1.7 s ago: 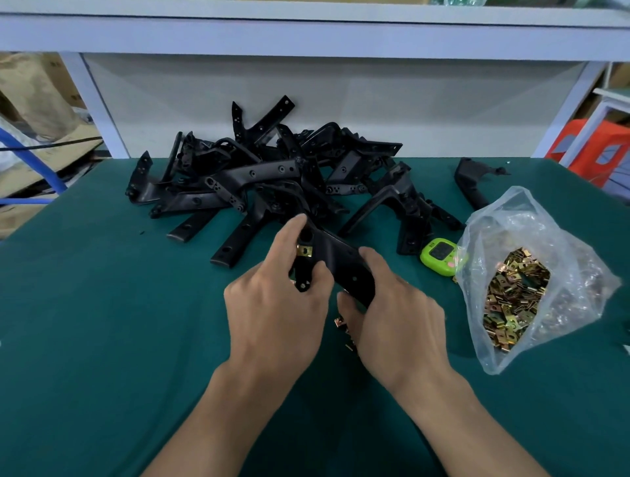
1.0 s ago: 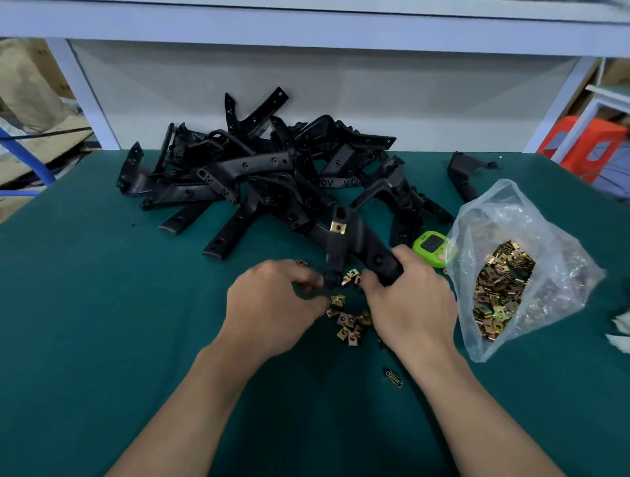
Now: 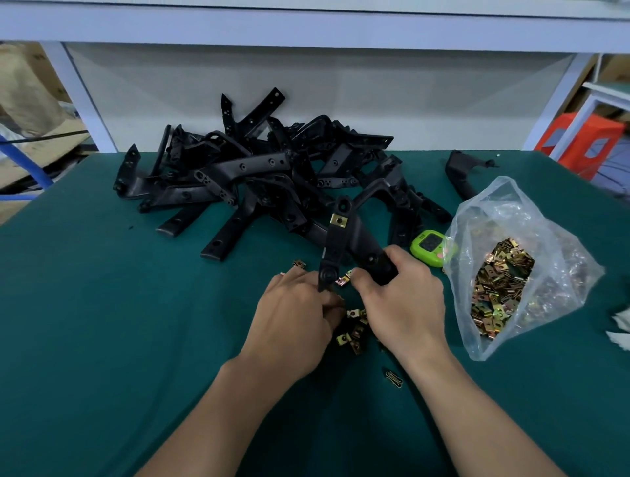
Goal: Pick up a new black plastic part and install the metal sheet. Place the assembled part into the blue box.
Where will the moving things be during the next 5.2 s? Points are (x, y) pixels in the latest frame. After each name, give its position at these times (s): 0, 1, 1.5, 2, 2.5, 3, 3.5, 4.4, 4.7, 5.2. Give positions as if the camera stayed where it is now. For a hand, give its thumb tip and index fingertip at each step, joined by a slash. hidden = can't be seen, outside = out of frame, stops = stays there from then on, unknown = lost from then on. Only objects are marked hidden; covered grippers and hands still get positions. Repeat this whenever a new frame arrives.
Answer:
black plastic bracket: (356, 238) (353, 239) (348, 246) (350, 247) (348, 250) (353, 243) (346, 244) outside outside hidden
brass metal clip: (339, 220) (335, 224) (326, 232) (327, 235) (324, 246) (328, 232) (321, 231) (571, 260) outside hidden
brass metal clip: hidden (319, 258) (312, 262) (315, 266) (318, 278) (322, 263) (313, 262) hidden hidden hidden
left hand: (344, 307)/(347, 306) (315, 262)/(320, 259) (307, 266)/(310, 252) (310, 270)/(307, 259) (311, 282)/(307, 254) (345, 277)/(338, 281) (323, 272)/(315, 292) (587, 295)/(566, 293) outside outside
right hand: (357, 269)/(371, 276) (357, 272)/(368, 277) (353, 277)/(365, 280) (355, 278)/(367, 280) (358, 280)/(374, 285) (356, 272)/(375, 281) (349, 275)/(366, 285) outside outside outside

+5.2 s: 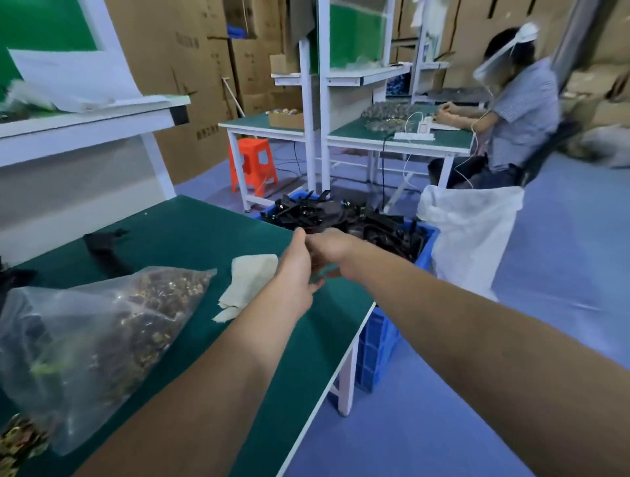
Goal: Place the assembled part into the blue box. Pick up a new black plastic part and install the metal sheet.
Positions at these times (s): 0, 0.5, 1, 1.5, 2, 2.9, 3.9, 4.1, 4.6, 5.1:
left hand: (302, 229)/(325, 245) (179, 233)/(197, 239) outside outside outside outside outside outside outside outside
right hand: (295, 247)/(297, 259) (164, 252)/(139, 257) outside outside outside outside outside outside outside outside

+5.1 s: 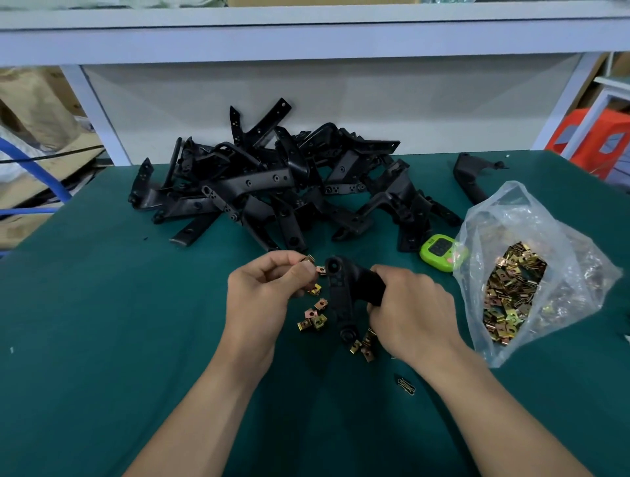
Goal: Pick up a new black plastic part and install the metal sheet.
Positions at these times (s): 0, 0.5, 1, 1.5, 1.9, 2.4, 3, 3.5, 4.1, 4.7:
black plastic bracket: (352, 287) (355, 284) (358, 289) (351, 295) (350, 293) (353, 292) (365, 280) (367, 277) stops
brass metal clip: (309, 261) (327, 282) (332, 287) (333, 283) (333, 277) (339, 275) (351, 260) (355, 253) stops
left hand: (311, 265)/(309, 265) (322, 272)/(328, 306) (325, 274)/(330, 306) (328, 272)/(318, 308) (321, 266)/(345, 284) (329, 259)/(355, 291) (368, 341)/(354, 327) (369, 331)/(368, 322) (352, 321)/(368, 319) (336, 296)/(343, 300)
right hand: (377, 302)/(378, 298) (376, 298)/(374, 291) (380, 305)/(370, 290) (378, 312)/(370, 301) (363, 315)/(363, 306) (362, 312)/(361, 303) (374, 296)/(377, 288) (372, 293)/(377, 288) (379, 292)/(379, 286) (377, 291)/(379, 288)

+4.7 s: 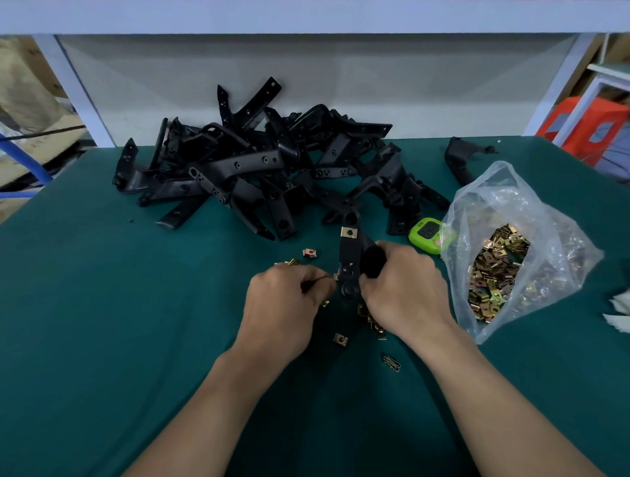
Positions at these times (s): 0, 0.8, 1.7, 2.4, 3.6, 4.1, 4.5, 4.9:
black plastic bracket: (359, 256) (355, 261) (354, 261) (352, 267) (355, 255) (343, 259) (340, 255) (439, 264)
brass metal clip: (348, 232) (342, 235) (341, 239) (337, 247) (340, 238) (323, 250) (310, 250) (390, 216)
brass metal clip: (333, 278) (330, 276) (323, 270) (336, 286) (338, 274) hidden hidden hidden
left hand: (325, 278)/(332, 281) (325, 276)/(327, 271) (319, 274)/(327, 265) (345, 290)/(332, 267) (349, 276)/(345, 234) (339, 269)/(337, 263) (325, 269)/(335, 250) (385, 242)/(384, 228)
right hand: (366, 273)/(368, 269) (361, 278)/(359, 272) (362, 278)/(361, 272) (360, 286)/(361, 284) (361, 274)/(368, 274) (360, 279)/(363, 274) (348, 280)/(355, 269) (448, 308)/(438, 264)

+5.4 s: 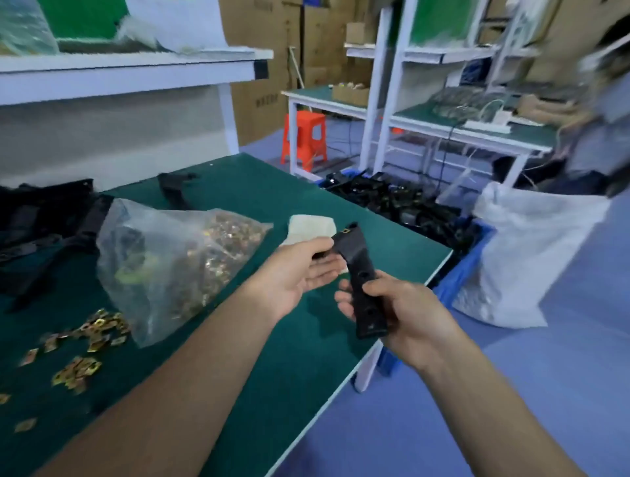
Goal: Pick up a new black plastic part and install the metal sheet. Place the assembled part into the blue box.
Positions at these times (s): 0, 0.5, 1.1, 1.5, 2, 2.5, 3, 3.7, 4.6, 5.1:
black plastic bracket: (72, 239) (72, 239) (72, 239) (72, 239) (65, 237) outside (17, 325) (62, 327) (73, 281) (71, 310)
left hand: (330, 243)/(334, 248) (376, 174)/(372, 187) (232, 165)/(235, 161) outside (2, 349)/(14, 323) (20, 343)/(19, 323) outside (54, 368)/(56, 352) (35, 369)/(37, 358) (47, 363)/(52, 352)
right hand: (361, 291)/(346, 278) (384, 178)/(368, 202) (220, 176)/(196, 172) (3, 237)/(51, 238) (23, 272)/(67, 240) (31, 260)/(22, 238) (77, 337)/(58, 322) (73, 335)/(79, 327) (59, 321)/(59, 317) (87, 330)/(89, 320)

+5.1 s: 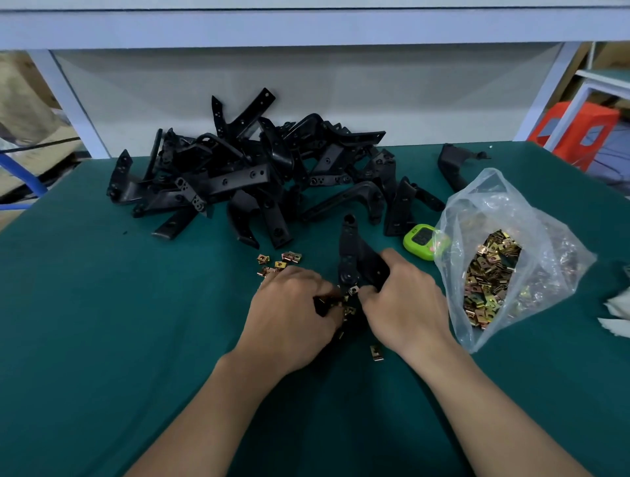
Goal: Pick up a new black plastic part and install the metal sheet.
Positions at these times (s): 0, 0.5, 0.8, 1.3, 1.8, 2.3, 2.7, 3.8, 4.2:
black plastic bracket: (359, 258) (361, 260) (359, 263) (354, 264) (350, 267) (350, 267) (347, 269) stops
brass metal clip: hidden hidden (314, 276) (312, 262) (312, 270) (313, 262) (313, 256) (312, 261) (318, 266)
left hand: (339, 301)/(340, 290) (319, 281)/(326, 281) (312, 274)/(317, 291) (310, 265)/(312, 253) (309, 273)/(322, 250) (322, 259)/(323, 261) (317, 267)/(314, 247) (311, 264)/(306, 248) (317, 267)/(308, 257)
right hand: (368, 284)/(376, 277) (359, 281)/(374, 279) (354, 284)/(368, 284) (356, 289)/(367, 284) (354, 289)/(365, 281) (353, 289)/(361, 278) (353, 289)/(366, 280) (364, 290)/(371, 280) (368, 291)/(373, 281)

